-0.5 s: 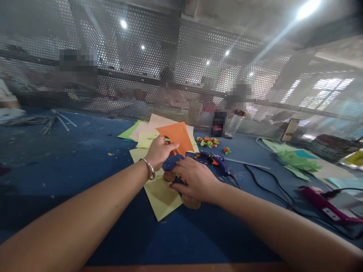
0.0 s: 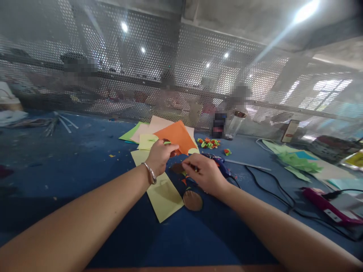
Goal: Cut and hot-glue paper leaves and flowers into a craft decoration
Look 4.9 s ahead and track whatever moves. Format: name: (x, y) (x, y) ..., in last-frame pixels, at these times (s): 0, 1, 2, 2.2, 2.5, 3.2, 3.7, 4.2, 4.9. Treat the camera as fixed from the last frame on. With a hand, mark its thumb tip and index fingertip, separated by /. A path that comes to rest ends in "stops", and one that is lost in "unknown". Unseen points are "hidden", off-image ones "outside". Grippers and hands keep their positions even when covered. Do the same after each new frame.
orange paper sheet: (179, 137) (189, 147) (194, 149) (194, 148) (194, 149) (194, 140) (193, 141) (184, 133) (186, 133)
small wooden disc: (178, 168) (199, 151) (195, 156) (194, 156) (195, 156) (192, 149) (192, 149) (180, 143) (183, 144)
dark-handled scissors: (219, 194) (219, 194) (219, 194) (219, 194) (219, 194) (219, 194) (219, 194) (219, 194) (208, 166)
left hand: (182, 145)/(177, 143) (186, 149)/(186, 152) (198, 152)/(202, 153) (198, 152)/(203, 153) (197, 151)/(203, 154) (197, 148)/(203, 147) (199, 150)/(200, 148) (184, 144)/(184, 142) (187, 145)/(186, 145)
right hand: (184, 164)/(184, 169) (204, 148)/(203, 153) (199, 153)/(198, 157) (199, 153)/(199, 156) (199, 153)/(199, 157) (198, 150)/(200, 158) (198, 151)/(201, 158) (205, 190)/(215, 188) (206, 163)/(214, 168)

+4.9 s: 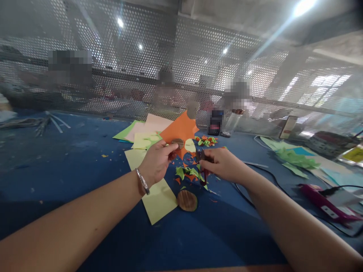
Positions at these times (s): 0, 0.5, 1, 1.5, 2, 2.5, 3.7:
orange paper sheet: (180, 131) (193, 130) (188, 126) (189, 129) (192, 129) (193, 130) (197, 139)
small wooden disc: (177, 144) (188, 146) (185, 142) (187, 145) (187, 145) (185, 146) (185, 148)
dark-handled scissors: (202, 166) (196, 162) (200, 153) (199, 151) (199, 150) stops
left hand: (182, 145)/(180, 144) (192, 146)/(191, 146) (188, 143)/(187, 140) (189, 146)/(190, 142) (189, 145)/(189, 142) (188, 144)/(185, 135) (189, 148)/(181, 132)
right hand: (202, 162)/(210, 168) (193, 159)/(195, 163) (201, 141)/(199, 155) (200, 140)/(201, 155) (198, 143)/(198, 155) (198, 144)/(197, 158) (196, 144)/(195, 160)

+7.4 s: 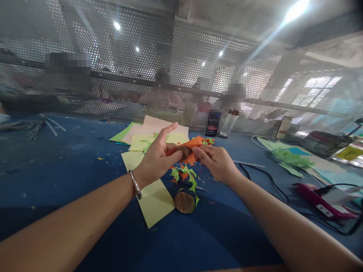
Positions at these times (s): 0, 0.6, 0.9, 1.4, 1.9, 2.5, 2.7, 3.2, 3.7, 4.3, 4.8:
orange paper sheet: (192, 145) (189, 150) (187, 152) (187, 158) (186, 159) (186, 159) (187, 162) (186, 159) (187, 160) stops
left hand: (188, 154)/(177, 125) (186, 155)/(179, 128) (186, 154)/(179, 128) (185, 152)/(180, 138) (186, 153)/(187, 150) (186, 151)/(185, 148) (186, 151)/(182, 146) (186, 150)/(187, 149) stops
right hand: (194, 149)/(198, 163) (193, 149)/(198, 163) (194, 150)/(198, 163) (194, 149)/(199, 162) (194, 150)/(202, 163) (194, 150)/(202, 163) (194, 150)/(201, 162) (195, 149)/(200, 162) (195, 149)/(200, 162) (194, 149)/(202, 163) (194, 151)/(206, 163)

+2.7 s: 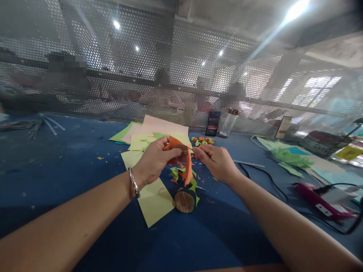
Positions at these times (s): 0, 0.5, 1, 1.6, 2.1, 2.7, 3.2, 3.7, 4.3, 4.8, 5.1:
left hand: (186, 150)/(182, 146) (185, 149)/(187, 148) (186, 150)/(187, 149) (186, 151)/(186, 149) (186, 151)/(186, 149) (187, 152)/(186, 149) (187, 152)/(180, 146) (189, 152)/(185, 149) (187, 152)/(184, 151) (188, 152)/(186, 152) (188, 152)/(187, 151)

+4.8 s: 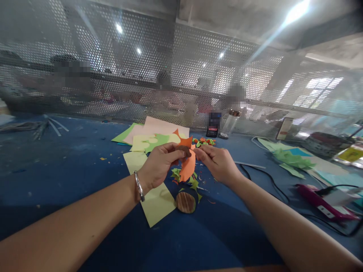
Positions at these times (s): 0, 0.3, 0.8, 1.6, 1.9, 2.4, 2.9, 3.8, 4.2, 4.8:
orange paper sheet: (188, 162) (188, 163) (187, 162) (185, 164) (186, 164) (186, 164) (184, 166) (184, 167) stops
left hand: (189, 153)/(187, 152) (189, 153)/(188, 152) (191, 154)/(191, 152) (190, 154)/(192, 152) (188, 154)/(192, 151) (189, 155)/(191, 155) (188, 157)/(190, 158) (186, 159)/(187, 163) stops

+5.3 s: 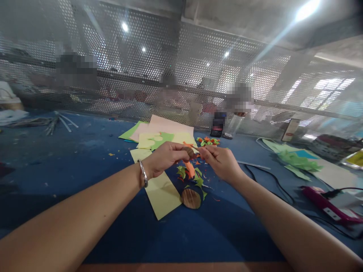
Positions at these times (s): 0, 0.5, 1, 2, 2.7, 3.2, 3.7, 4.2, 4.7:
small wooden disc: (189, 152) (188, 154) (190, 151) (203, 171) hidden hidden hidden hidden hidden
dark-handled scissors: (198, 152) (205, 150) (202, 150) (209, 164) (206, 177) stops
small orange paper circle: hidden hidden hidden (182, 163) (190, 159) (193, 157) stops
left hand: (192, 158)/(194, 161) (196, 155)/(189, 164) (199, 152)/(192, 163) (188, 168)/(177, 172) (194, 155)/(193, 156) (198, 157)/(197, 161) (194, 165)/(197, 166) (200, 162)/(198, 167) (200, 160)/(198, 168)
right hand: (199, 149)/(204, 162) (194, 153)/(203, 159) (192, 157)/(197, 159) (204, 168)/(215, 171) (200, 168)/(205, 166) (200, 159)/(198, 161) (200, 158)/(200, 160) stops

